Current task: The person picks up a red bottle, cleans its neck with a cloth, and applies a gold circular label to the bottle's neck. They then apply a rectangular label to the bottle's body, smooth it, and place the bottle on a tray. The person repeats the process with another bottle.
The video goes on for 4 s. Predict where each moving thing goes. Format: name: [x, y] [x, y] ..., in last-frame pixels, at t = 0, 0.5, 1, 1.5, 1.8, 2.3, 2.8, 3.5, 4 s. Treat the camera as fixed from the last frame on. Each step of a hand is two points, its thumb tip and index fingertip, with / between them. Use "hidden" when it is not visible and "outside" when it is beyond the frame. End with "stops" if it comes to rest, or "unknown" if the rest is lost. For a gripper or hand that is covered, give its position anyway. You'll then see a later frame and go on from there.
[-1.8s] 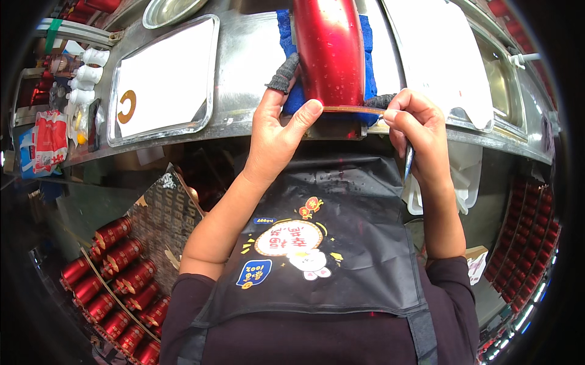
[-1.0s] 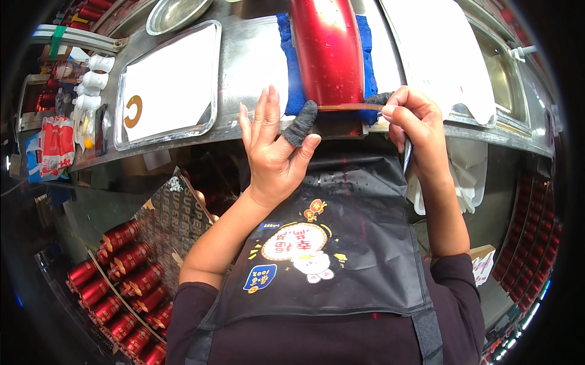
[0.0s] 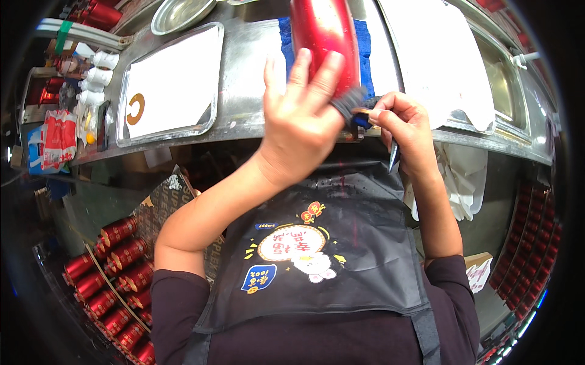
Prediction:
thin gold strip label: [362, 110] [345, 113] [359, 112] [338, 113] stops
blue squeegee card: [394, 155] [403, 166] [398, 157] [397, 164] [396, 162] [388, 157] [395, 162] [387, 158] [400, 165]
left hand: [337, 120]/[345, 94] [312, 143]/[309, 116] [328, 131]/[340, 115] [316, 137]/[309, 99] [313, 137]/[314, 111] [334, 117]/[338, 81] [309, 138]/[308, 116] [335, 121]/[330, 80] [308, 139]/[303, 116]

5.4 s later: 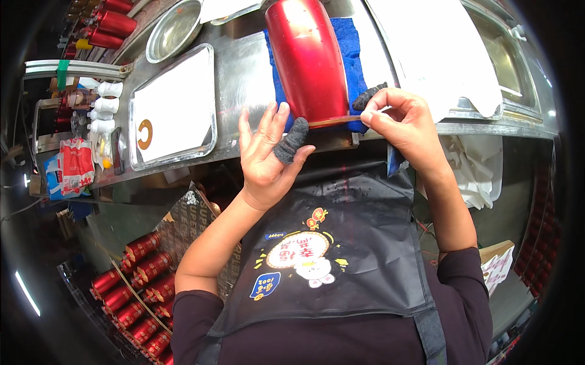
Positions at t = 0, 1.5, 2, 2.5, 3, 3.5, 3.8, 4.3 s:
blue squeegee card: [393, 161] [395, 160] [385, 159] [386, 165] [384, 160] [345, 182] [343, 179] [351, 175]
left hand: [306, 149]/[298, 123] [309, 146]/[310, 129] [326, 129]/[328, 103] [305, 146]/[302, 126] [322, 132]/[331, 116] [298, 126]/[275, 84] [310, 126]/[286, 86] [307, 127]/[279, 86]
right hand: [363, 117]/[368, 119] [363, 117]/[369, 121] [353, 118]/[357, 120] [355, 121]/[359, 124] [351, 119]/[357, 122] [325, 132]/[351, 110] [321, 127]/[350, 105] [337, 121]/[347, 108]

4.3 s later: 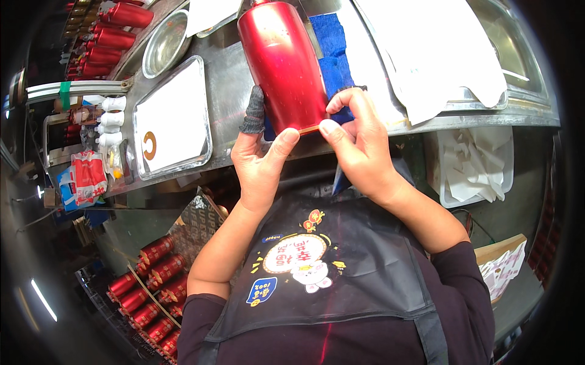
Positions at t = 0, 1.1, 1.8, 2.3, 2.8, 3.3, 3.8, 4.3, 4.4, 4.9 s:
red bottle: [283, 64] [285, 68] [282, 53] [281, 59] [275, 50] [280, 67] [279, 62] [281, 68] [279, 69] [282, 73]
thin gold strip label: [309, 130] hidden hidden hidden hidden hidden hidden [301, 128] [297, 131] [300, 136]
blue squeegee card: [339, 180] hidden hidden hidden hidden hidden hidden hidden hidden [458, 126]
left hand: [292, 134]/[263, 94] [308, 159]/[296, 152] [323, 132]/[313, 110] [313, 124]/[304, 96] [323, 115]/[319, 91] [307, 124]/[289, 87] [315, 131]/[295, 105] [287, 131]/[252, 95] [292, 130]/[261, 92] [309, 142]/[259, 93]
right hand: [321, 125]/[332, 110] [337, 110]/[343, 102] [346, 140]/[341, 119] [349, 145]/[343, 123] [334, 156]/[318, 142] [339, 148]/[320, 138] [341, 154]/[331, 138] [336, 155]/[327, 138] [334, 153]/[326, 136] [441, 76]/[447, 70]

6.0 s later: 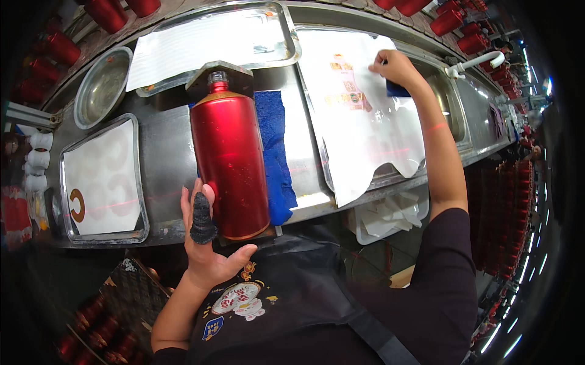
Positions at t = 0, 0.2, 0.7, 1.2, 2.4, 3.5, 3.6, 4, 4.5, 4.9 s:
red bottle: [230, 164] [228, 161] [227, 160] [231, 155] [215, 167] [232, 153] [231, 152] [233, 150] [238, 154] [239, 156]
thin gold strip label: [247, 236] [245, 235] [243, 231] [245, 230] hidden [245, 221] [246, 222] [248, 223] [250, 229] [249, 230]
clear label with gold lettering: [348, 86] [342, 81] [346, 67] [344, 55] [263, 199] [226, 155] [226, 159] [229, 159] [234, 164] [233, 167]
blue squeegee card: [396, 89] [398, 119] [360, 60] [360, 50] [360, 216] hidden hidden hidden hidden hidden
left hand: [253, 247]/[202, 190] [249, 248]/[198, 188] [253, 243]/[203, 186] [254, 238]/[208, 181] [238, 221]/[201, 164] [210, 188]/[173, 144] [230, 199]/[208, 149] [238, 199]/[219, 145] [239, 210]/[222, 156] [237, 209]/[218, 154]
right hand: [366, 69]/[377, 68] [374, 98]/[388, 98] [337, 46]/[345, 19] [338, 29]/[340, 27] [272, 150]/[279, 130] [263, 188]/[252, 133] [256, 200]/[242, 142] [253, 190]/[244, 125] [250, 203]/[238, 142] [248, 197]/[236, 135]

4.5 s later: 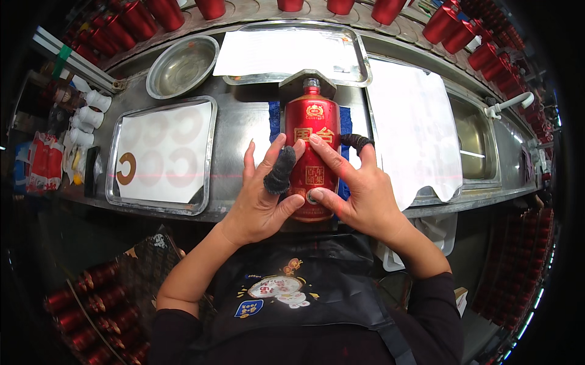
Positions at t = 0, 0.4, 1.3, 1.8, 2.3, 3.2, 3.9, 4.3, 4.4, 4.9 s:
left hand: [305, 201]/[304, 150] [303, 200]/[301, 148] [294, 188]/[276, 128] [293, 186]/[270, 126] [309, 204]/[310, 152] [308, 205]/[308, 149] [303, 199]/[300, 144] [304, 201]/[300, 146] [306, 200]/[296, 145] [316, 197]/[312, 148]
right hand: [316, 196]/[317, 141] [315, 191]/[317, 135] [329, 188]/[330, 134] [329, 188]/[330, 132] [325, 192]/[327, 135] [321, 193]/[324, 132] [332, 187]/[332, 134] [329, 195]/[329, 139] [329, 197]/[328, 143] [327, 192]/[327, 139]

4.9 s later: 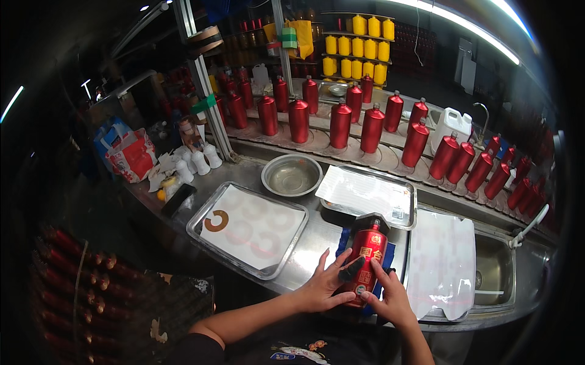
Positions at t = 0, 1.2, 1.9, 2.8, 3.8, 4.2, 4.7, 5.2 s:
clear label with gold lettering: [367, 265] [368, 259] [368, 258] [366, 261] [353, 258] [350, 256] [374, 261] [375, 260]
blue squeegee card: hidden [393, 214] [395, 235] [331, 313] [372, 288] [384, 294] [385, 290] [381, 293]
left hand: [354, 297]/[364, 263] [357, 301]/[346, 247] [356, 299]/[345, 246] [331, 288]/[331, 254] [349, 308]/[344, 256] [348, 307]/[343, 258] [349, 300]/[355, 255] [357, 311]/[366, 283]
right hand: [362, 297]/[374, 261] [387, 224]/[388, 208] [390, 235]/[397, 222] [343, 317]/[341, 311] [372, 293]/[378, 289] [385, 289]/[391, 288] [378, 289]/[387, 286] [375, 294]/[383, 291]

